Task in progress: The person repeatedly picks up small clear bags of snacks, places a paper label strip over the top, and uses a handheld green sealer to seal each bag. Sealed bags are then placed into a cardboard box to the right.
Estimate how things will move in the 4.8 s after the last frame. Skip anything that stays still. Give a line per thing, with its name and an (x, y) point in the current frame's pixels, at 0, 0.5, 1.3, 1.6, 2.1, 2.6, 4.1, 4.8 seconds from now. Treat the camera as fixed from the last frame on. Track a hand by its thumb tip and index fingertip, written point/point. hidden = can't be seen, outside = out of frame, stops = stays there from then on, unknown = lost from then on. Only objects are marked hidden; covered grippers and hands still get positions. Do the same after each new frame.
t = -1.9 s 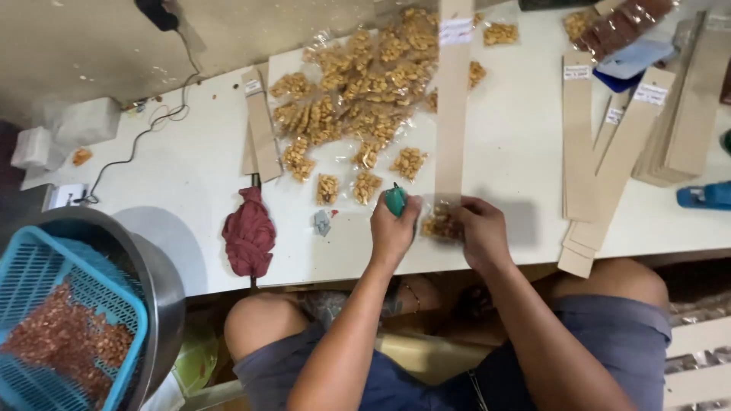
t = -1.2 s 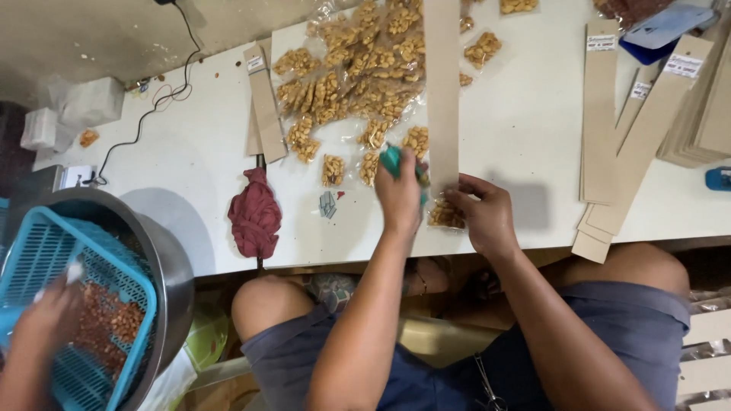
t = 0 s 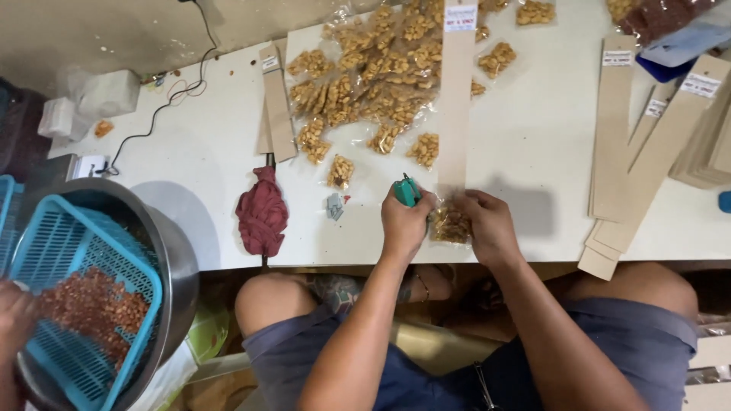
green stapler: (407, 192) (410, 168) (445, 168) (406, 158) (429, 145) (449, 189) (471, 206) (436, 150)
labelled cardboard strip: (455, 114) (434, 115) (447, 122) (452, 117) (490, 124) (502, 124) (493, 143) (453, 150)
small clear peanut packet: (450, 232) (453, 238) (455, 242) (456, 245) (467, 244) (470, 244) (466, 260) (453, 270)
small clear peanut packet: (340, 171) (340, 171) (455, 213) (453, 215) (469, 211) hidden hidden hidden
small clear peanut packet: (425, 150) (425, 150) (425, 150) (425, 150) (438, 146) (480, 200) hidden hidden
small clear peanut packet: (384, 139) (384, 139) (384, 139) (384, 139) (384, 139) (384, 139) (484, 190) (453, 203)
left hand: (433, 197)/(422, 195) (417, 147)/(424, 157) (441, 197)/(445, 167) (432, 158)/(423, 160) (431, 145)/(419, 147) (461, 195)/(458, 180) (469, 213)/(475, 193) (443, 119)/(451, 135)
right hand: (453, 197)/(453, 195) (447, 203)/(450, 203) (466, 185)/(456, 191) (450, 194)/(454, 195) (472, 193)/(478, 180) (487, 178)/(486, 181) (493, 173)/(487, 184) (465, 193)/(463, 184)

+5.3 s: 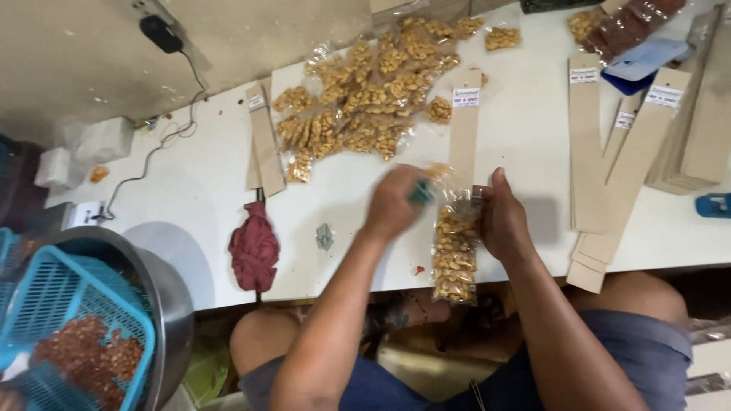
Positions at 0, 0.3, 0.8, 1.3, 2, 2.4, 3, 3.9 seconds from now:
green stapler: (421, 192) (425, 177) (435, 146) (322, 168) (434, 185) (439, 148) (397, 148) (457, 126)
labelled cardboard strip: (460, 180) (471, 178) (467, 181) (466, 193) (473, 191) (462, 192) (461, 201) (468, 206)
small clear peanut packet: (298, 171) (298, 171) (298, 171) (301, 171) (480, 196) (469, 204) (472, 205) hidden
left hand: (418, 198)/(430, 179) (441, 185)/(432, 174) (450, 124)/(452, 140) (319, 179)/(315, 181) (450, 191)/(449, 181) (449, 120)/(451, 139) (411, 153)/(399, 152) (479, 108)/(481, 133)
right hand: (500, 169)/(459, 190) (474, 195)/(469, 196) (470, 192)/(468, 197) (469, 196)/(470, 194) (478, 186)/(474, 191) (464, 188)/(470, 189) (475, 182)/(467, 188) (490, 184)/(481, 187)

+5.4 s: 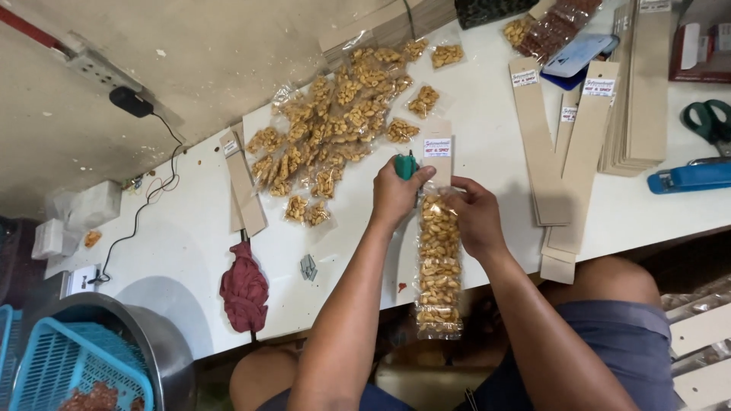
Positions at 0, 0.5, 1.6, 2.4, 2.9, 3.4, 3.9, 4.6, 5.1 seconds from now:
green stapler: (405, 167) (401, 176) (400, 176) (431, 190) (333, 177) (415, 187) (412, 151) (369, 248) (338, 319)
labelled cardboard strip: (439, 228) (441, 231) (428, 239) (432, 238) (444, 235) (450, 235) (452, 235) (476, 250) outside
small clear peanut packet: (323, 184) (323, 184) (323, 184) (323, 184) (317, 182) (445, 198) (452, 201) hidden hidden
left hand: (433, 171)/(415, 171) (422, 185)/(414, 176) (391, 144)/(407, 159) (434, 202)/(428, 180) (329, 184)/(324, 181) (433, 190)/(425, 177) (433, 140)/(429, 147) (381, 222)/(387, 233) (341, 291)/(352, 300)
right hand: (443, 197)/(443, 180) (439, 190)/(442, 190) (431, 203)/(432, 201) (443, 195)/(438, 194) (452, 194)/(450, 192) (459, 191)/(456, 196) (457, 185)/(461, 187) (457, 203)/(472, 216) outside

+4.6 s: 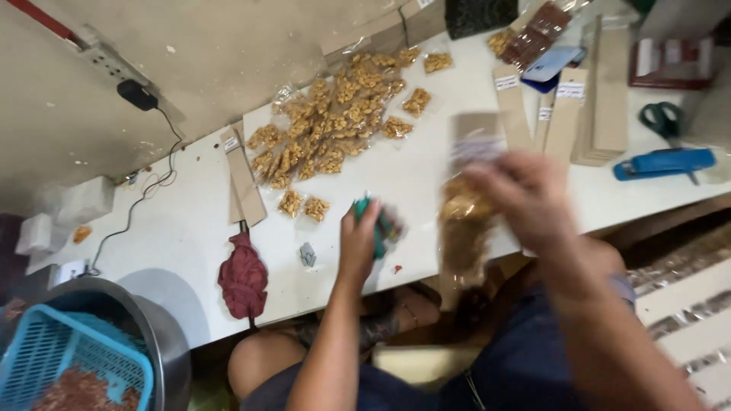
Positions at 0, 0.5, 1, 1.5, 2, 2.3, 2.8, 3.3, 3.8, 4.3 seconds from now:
green stapler: (370, 224) (338, 295) (347, 295) (613, 323) outside (640, 344) (426, 295) (412, 306) (418, 311) (367, 204)
labelled cardboard strip: (471, 211) outside outside outside outside outside outside outside outside hidden
left hand: (382, 199)/(386, 211) (341, 268)/(352, 277) (358, 275)/(362, 285) (647, 348)/(624, 315) outside (663, 367)/(655, 343) (446, 304)/(440, 297) (429, 317)/(421, 311) (431, 325)/(422, 316) (384, 197)/(384, 199)
right hand: (454, 169)/(467, 182) outside unknown

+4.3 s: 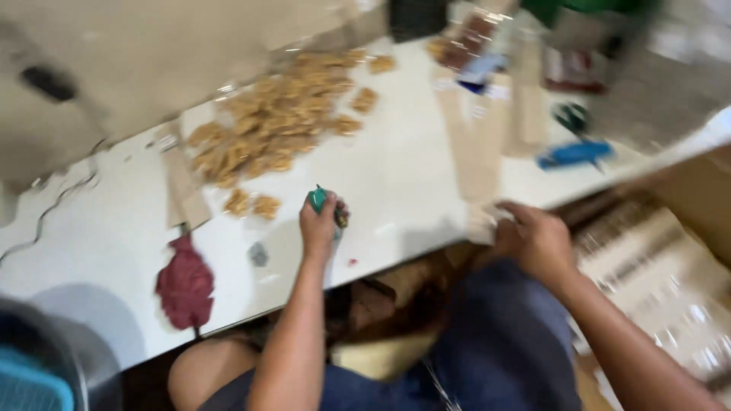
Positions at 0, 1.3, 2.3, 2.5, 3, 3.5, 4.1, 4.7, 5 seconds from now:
green stapler: (319, 201) (324, 221) (342, 209) (349, 203) (337, 217) (339, 198) (340, 228) (337, 211) (341, 210)
labelled cardboard strip: (463, 139) (463, 139) (402, 126) (371, 132) (367, 134) (351, 137) (375, 143) (363, 138) (361, 137)
small clear peanut packet: hidden hidden (370, 220) (382, 235) (375, 239) (376, 241) (388, 238) hidden hidden
small clear peanut packet: hidden hidden hidden hidden hidden hidden (355, 244) (380, 234) (382, 229)
left hand: (336, 193)/(335, 195) (333, 214)/(331, 211) (366, 215)/(346, 209) (372, 221)/(360, 207) (364, 221)/(351, 215) (338, 173)/(353, 189) (353, 244)/(344, 223) (369, 215)/(353, 211) (370, 212)/(353, 210)
right hand: (507, 224)/(499, 205) (314, 148)/(318, 125) (442, 191)/(441, 184) (385, 205)/(385, 209) (373, 213)/(374, 201) (376, 219)/(383, 209) (395, 213)/(394, 203) (385, 207)/(384, 207) (381, 205)/(384, 206)

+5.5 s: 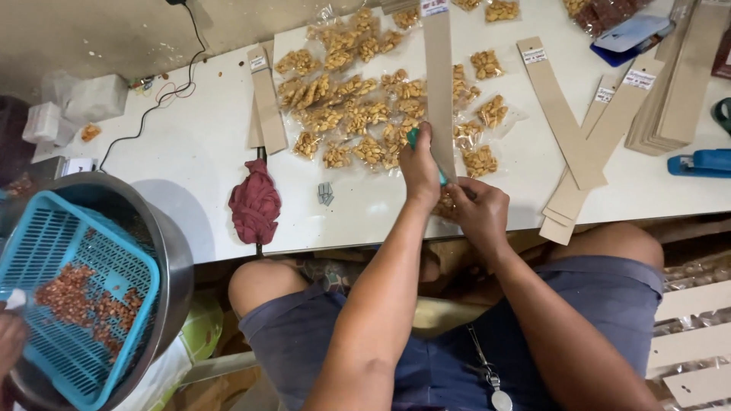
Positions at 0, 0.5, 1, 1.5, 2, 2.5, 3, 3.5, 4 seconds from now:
green stapler: (423, 151) (470, 146) (473, 154) (475, 121) (435, 141) (457, 139) (463, 126) (432, 124) (445, 110)
labelled cardboard strip: (440, 94) (555, 91) (540, 87) (504, 82) (506, 117) (506, 101) (486, 101) (491, 116) (488, 115)
small clear peanut packet: hidden hidden hidden hidden (471, 217) (473, 223) (463, 227) (463, 231) (456, 231)
small clear peanut packet: (447, 203) (516, 186) hidden hidden hidden hidden hidden hidden hidden
small clear peanut packet: (480, 161) (485, 159) (503, 179) (491, 187) (484, 188) hidden hidden hidden hidden
small clear peanut packet: hidden hidden hidden (438, 157) (444, 155) (483, 181) (472, 191) (476, 188) hidden
small clear peanut packet: hidden hidden hidden hidden hidden hidden hidden (472, 144) (472, 174)
left hand: (432, 121)/(441, 135) (488, 164)/(463, 159) (499, 181)/(483, 163) (492, 95)/(493, 114) (438, 154)/(423, 142) (477, 165)/(464, 148) (485, 99)/(489, 118) (465, 144)/(454, 136) (472, 100)/(468, 116)
right hand: (449, 185)/(451, 181) (534, 172)/(542, 164) (509, 155)/(510, 162) (501, 160)/(501, 164) (493, 155)/(491, 159) (491, 162)/(491, 165) (483, 168)/(482, 164) (536, 136)/(487, 153) (479, 163)/(477, 165)

